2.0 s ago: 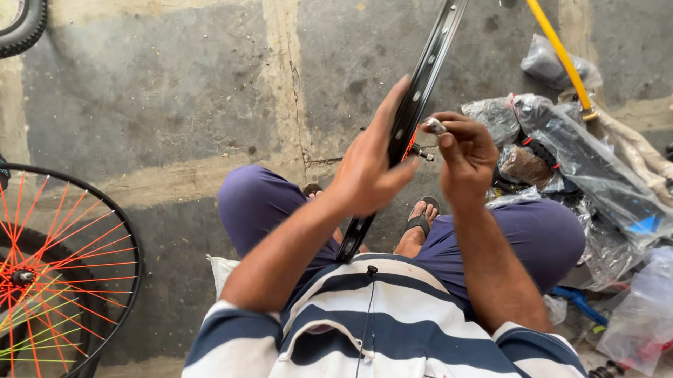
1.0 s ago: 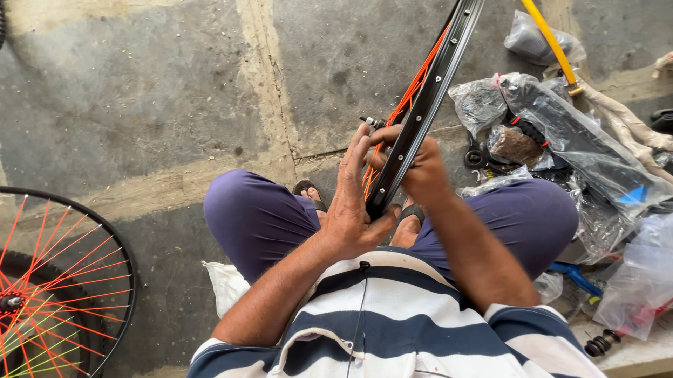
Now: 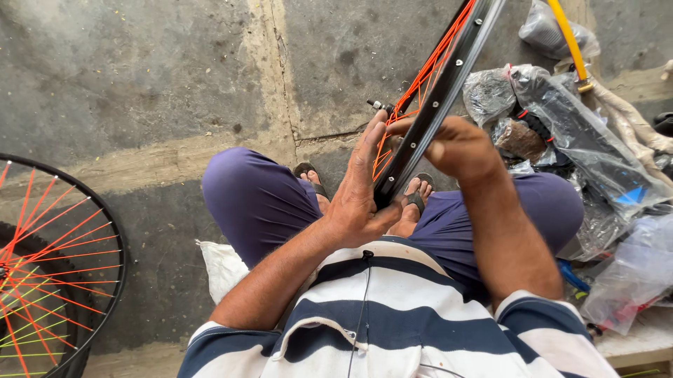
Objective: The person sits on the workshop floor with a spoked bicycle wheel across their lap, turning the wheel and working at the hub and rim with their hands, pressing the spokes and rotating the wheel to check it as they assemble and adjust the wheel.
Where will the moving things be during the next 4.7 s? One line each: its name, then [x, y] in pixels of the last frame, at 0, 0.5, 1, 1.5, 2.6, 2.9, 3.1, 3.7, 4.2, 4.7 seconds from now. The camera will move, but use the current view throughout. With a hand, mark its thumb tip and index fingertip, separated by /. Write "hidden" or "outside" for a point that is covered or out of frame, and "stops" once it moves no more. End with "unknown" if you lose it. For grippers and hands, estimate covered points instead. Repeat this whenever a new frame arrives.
black bicycle wheel with orange spokes: [429, 111] [428, 111] [435, 110] [427, 108] [435, 119] [436, 120] [434, 120] [431, 121] [430, 120] [400, 115]
small metal spoke wrench: hidden [436, 146] [407, 136] hidden [406, 145] [424, 152] [435, 156] [431, 159] [427, 163] [432, 151]
left hand: [398, 197]/[379, 123] [392, 140]/[415, 124] [396, 147]/[415, 134] [398, 130]/[419, 117] [399, 149]/[423, 143] [407, 142]/[429, 133] [401, 147]/[420, 133] [398, 136]/[429, 143] [359, 124]/[413, 129] [408, 148]/[404, 54]
right hand: [418, 154]/[397, 130] [409, 145]/[421, 124] [400, 133]/[420, 130] [400, 137]/[411, 120] [410, 157]/[420, 128] [407, 156]/[417, 128] [394, 143]/[432, 145] [416, 164]/[411, 129] [388, 152]/[416, 147] [412, 145]/[413, 127]

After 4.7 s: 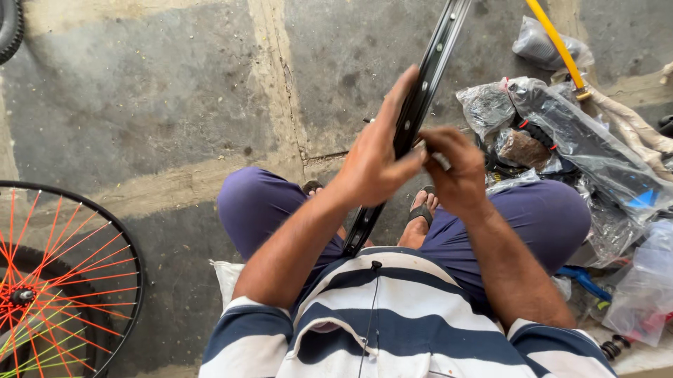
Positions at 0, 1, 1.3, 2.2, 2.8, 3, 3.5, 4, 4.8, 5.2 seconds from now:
black bicycle wheel with orange spokes: [407, 126] [425, 126] [424, 117] [407, 119] [401, 126] [405, 133] [411, 128] [415, 126] [422, 128] [423, 131]
small metal spoke wrench: [441, 160] hidden hidden hidden hidden hidden [427, 152] [424, 158] [433, 153] [431, 154]
left hand: [417, 157]/[407, 70] [406, 198]/[391, 123] [400, 194]/[399, 125] [391, 187]/[393, 120] [391, 191]/[384, 125] [394, 199]/[385, 134] [403, 201]/[386, 136] [406, 203]/[389, 136] [406, 205]/[395, 142] [407, 207]/[397, 144]
right hand: [420, 154]/[420, 137] [413, 150]/[414, 124] [405, 130]/[422, 133] [398, 140]/[403, 115] [409, 142]/[409, 124] [417, 135]/[404, 117] [404, 137]/[423, 135] [421, 151]/[413, 118] [407, 142]/[422, 138] [425, 152]/[410, 123]

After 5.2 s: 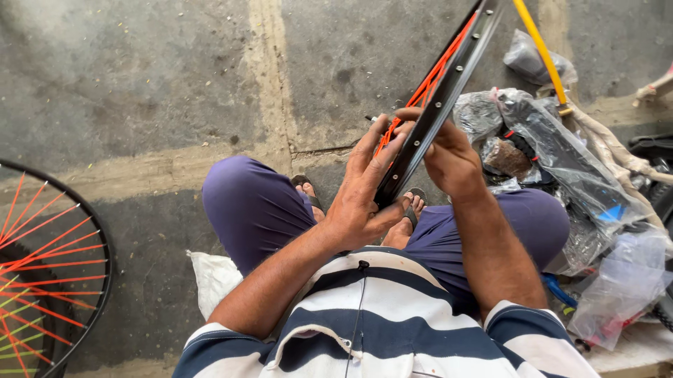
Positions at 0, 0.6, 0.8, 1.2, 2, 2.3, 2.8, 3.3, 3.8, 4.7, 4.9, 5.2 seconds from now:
black bicycle wheel with orange spokes: [425, 126] [415, 117] [411, 125] [426, 137] [420, 135] [416, 135] [425, 142] [424, 139] [418, 139] [410, 139] [406, 134] [403, 132]
small metal spoke wrench: [430, 150] [435, 131] [437, 124] [432, 136] [423, 164] [432, 164] [437, 167] [435, 163] [429, 164] hidden hidden hidden
left hand: [403, 202]/[400, 137] [433, 147]/[417, 52] [415, 152]/[416, 62] [392, 207]/[403, 141] [394, 150]/[405, 157] [394, 139]/[415, 140] [398, 153]/[422, 142] [397, 156]/[416, 144] [391, 155]/[414, 143] [401, 147]/[418, 154] [382, 142]/[405, 138] [385, 141]/[408, 138]
right hand: [425, 147]/[411, 118] [421, 142]/[419, 136] [444, 135]/[441, 123] [427, 154]/[417, 138] [399, 149]/[417, 138] [400, 163]/[412, 140] [397, 151]/[416, 140] [396, 150]/[420, 143] [391, 151]/[409, 142] [405, 179]/[404, 137] [391, 162]/[400, 133] [385, 156]/[397, 130]

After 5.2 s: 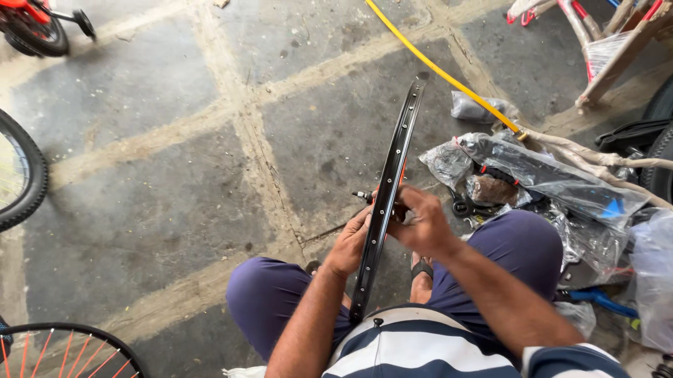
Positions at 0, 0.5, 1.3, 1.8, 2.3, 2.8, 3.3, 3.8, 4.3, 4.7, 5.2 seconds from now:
black bicycle wheel with orange spokes: [386, 197] [386, 197] [384, 208] [395, 199] [387, 192] [385, 192] [381, 196] [374, 197] stops
left hand: [375, 209]/[393, 200] [374, 205]/[387, 190] [381, 196]/[372, 161] [387, 272]/[375, 212] [397, 234]/[370, 187] [396, 235]/[371, 187] [390, 239]/[369, 191] [387, 237]/[363, 190] stops
right hand: [378, 221]/[379, 198] [375, 209]/[383, 196] [384, 228]/[389, 205] [402, 218]/[403, 197] [373, 204]/[389, 191] [389, 208]/[368, 186] [374, 204]/[366, 184] [382, 209]/[367, 191] [376, 196]/[367, 186] [373, 202]/[375, 184] [381, 200]/[365, 184]

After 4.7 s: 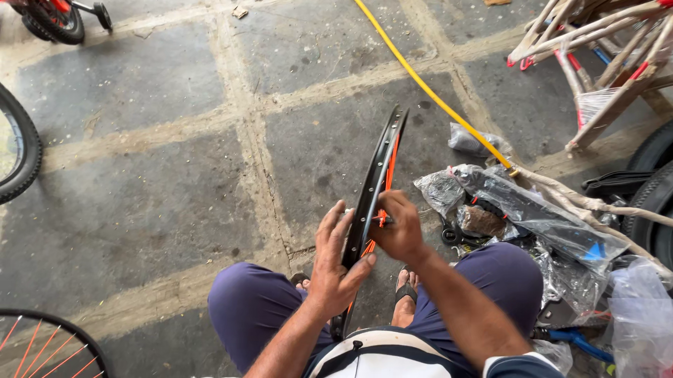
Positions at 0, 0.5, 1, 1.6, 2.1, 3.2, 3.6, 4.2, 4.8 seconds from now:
black bicycle wheel with orange spokes: [364, 216] [364, 217] [361, 217] [362, 218] [367, 219] [369, 213] [363, 219] [366, 220] [376, 223]
left hand: [371, 257]/[350, 211] [373, 259]/[351, 212] [372, 260]/[348, 213] [373, 262]/[349, 213] [378, 266]/[354, 215] [376, 254]/[348, 204] [377, 247]/[343, 194] [378, 261]/[354, 199] [378, 291]/[356, 231]
right hand: [363, 222]/[366, 205] [371, 221]/[357, 203] [366, 236]/[356, 206] [363, 228]/[353, 213] [382, 218]/[380, 208] [376, 227]/[360, 203] [358, 220]/[368, 209] [373, 253]/[368, 244] [385, 227]/[374, 215]

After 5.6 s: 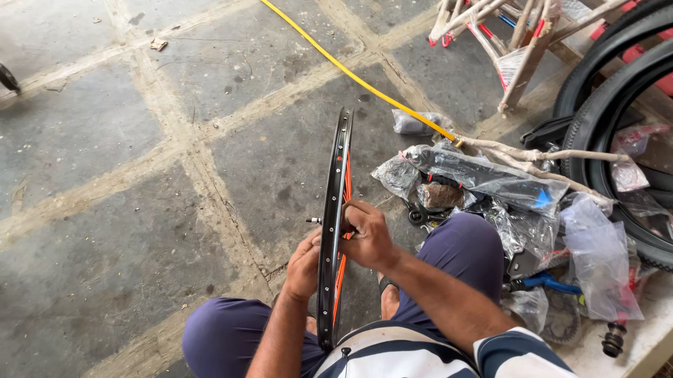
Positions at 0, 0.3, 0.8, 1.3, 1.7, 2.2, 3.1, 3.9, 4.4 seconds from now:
right hand: [324, 239]/[334, 224] [332, 247]/[326, 222] [330, 244]/[325, 221] [332, 242]/[324, 219] [337, 244]/[326, 218] [326, 239]/[325, 219] [339, 249]/[321, 223] [339, 244]/[320, 214] [329, 233]/[336, 222]

